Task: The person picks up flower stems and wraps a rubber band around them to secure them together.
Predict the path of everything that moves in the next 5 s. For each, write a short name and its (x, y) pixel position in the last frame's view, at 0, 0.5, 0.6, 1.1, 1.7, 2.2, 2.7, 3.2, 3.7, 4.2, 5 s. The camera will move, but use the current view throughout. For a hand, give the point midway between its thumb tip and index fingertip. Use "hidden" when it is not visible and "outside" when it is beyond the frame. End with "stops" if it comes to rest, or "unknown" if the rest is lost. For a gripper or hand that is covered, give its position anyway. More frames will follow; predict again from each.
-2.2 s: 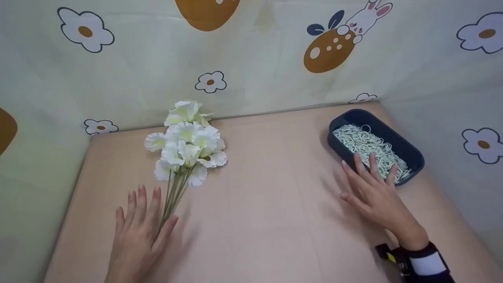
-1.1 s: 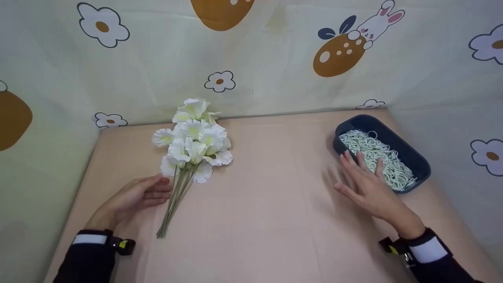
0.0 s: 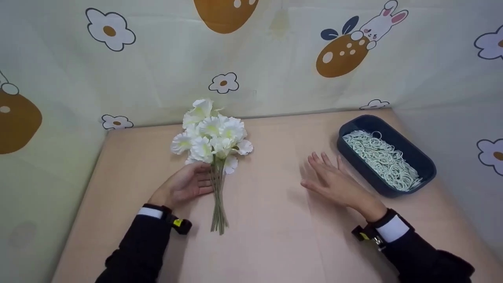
bunch of white flowers: (215, 152) (228, 146) (228, 146) (224, 145) (205, 154) (201, 158) (194, 157) stops
left hand: (210, 170) (233, 161) (235, 159) (244, 156) (236, 159) (228, 164) (221, 163) stops
right hand: (303, 172) (275, 180) (270, 181) (258, 189) (268, 193) (267, 194) (262, 197) (311, 151) (370, 152) (369, 159) (365, 145)

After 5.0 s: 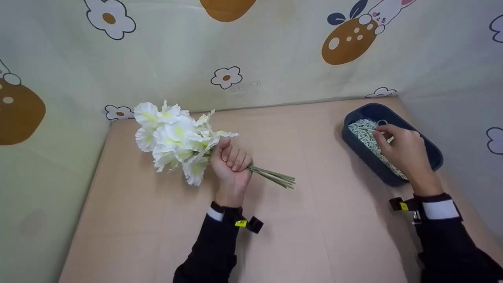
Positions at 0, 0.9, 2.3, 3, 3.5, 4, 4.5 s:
bunch of white flowers: (196, 148) (194, 147) (202, 144) (213, 144) (220, 144) (214, 145) (199, 148)
pale green rubber band: (375, 130) (308, 171) (299, 183) (288, 182) (288, 179) (290, 171) (279, 181)
left hand: (223, 152) (222, 151) (231, 153) (241, 156) (249, 159) (244, 159) (230, 158)
right hand: (371, 134) (308, 173) (296, 183) (286, 183) (285, 176) (290, 166) (271, 187)

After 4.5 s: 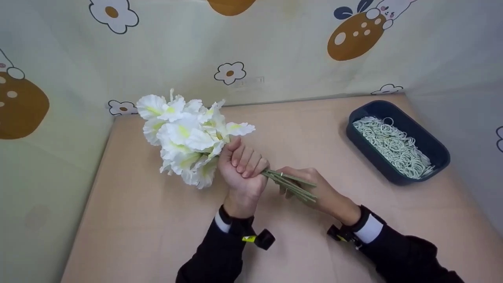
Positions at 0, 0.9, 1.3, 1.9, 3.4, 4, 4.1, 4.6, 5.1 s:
bunch of white flowers: (202, 145) (188, 141) (190, 138) (215, 136) (189, 146) (181, 146) (182, 146) (177, 146) (176, 145)
pale green rubber band: (282, 178) (271, 192) (279, 185) (296, 183) (277, 183) (271, 185) stops
left hand: (234, 154) (224, 155) (230, 155) (250, 159) (228, 159) (222, 157) (221, 158) (217, 159) (217, 158)
right hand: (274, 184) (269, 216) (283, 204) (300, 174) (267, 196) (266, 202) (266, 203) (267, 208) (271, 205)

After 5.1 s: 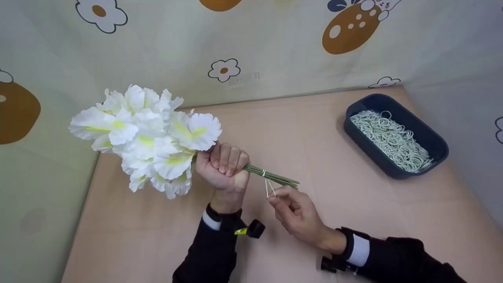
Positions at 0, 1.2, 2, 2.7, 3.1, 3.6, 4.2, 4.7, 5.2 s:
bunch of white flowers: (168, 145) (167, 149) (172, 141) (209, 137) (203, 138) (198, 138) (198, 138) (202, 136) (203, 132)
pale green rubber band: (267, 184) (276, 162) (281, 166) (291, 184) (286, 181) (281, 180) stops
left hand: (210, 158) (209, 152) (211, 148) (241, 154) (236, 152) (232, 151) (231, 150) (233, 149) (235, 147)
right hand: (267, 203) (297, 165) (302, 168) (288, 182) (285, 181) (282, 183) (278, 189) stops

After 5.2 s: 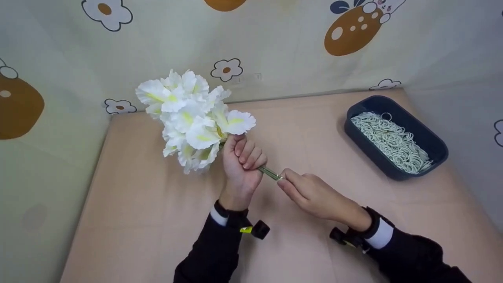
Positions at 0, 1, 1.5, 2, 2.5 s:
bunch of white flowers: (206, 130) (255, 115) (259, 129) (266, 141) (264, 145)
pale green rubber band: (279, 177) (277, 186) (275, 192) (272, 201) (272, 203)
left hand: (237, 145) (263, 155) (264, 165) (266, 176) (265, 178)
right hand: (280, 189) (276, 195) (275, 201) (274, 210) (272, 213)

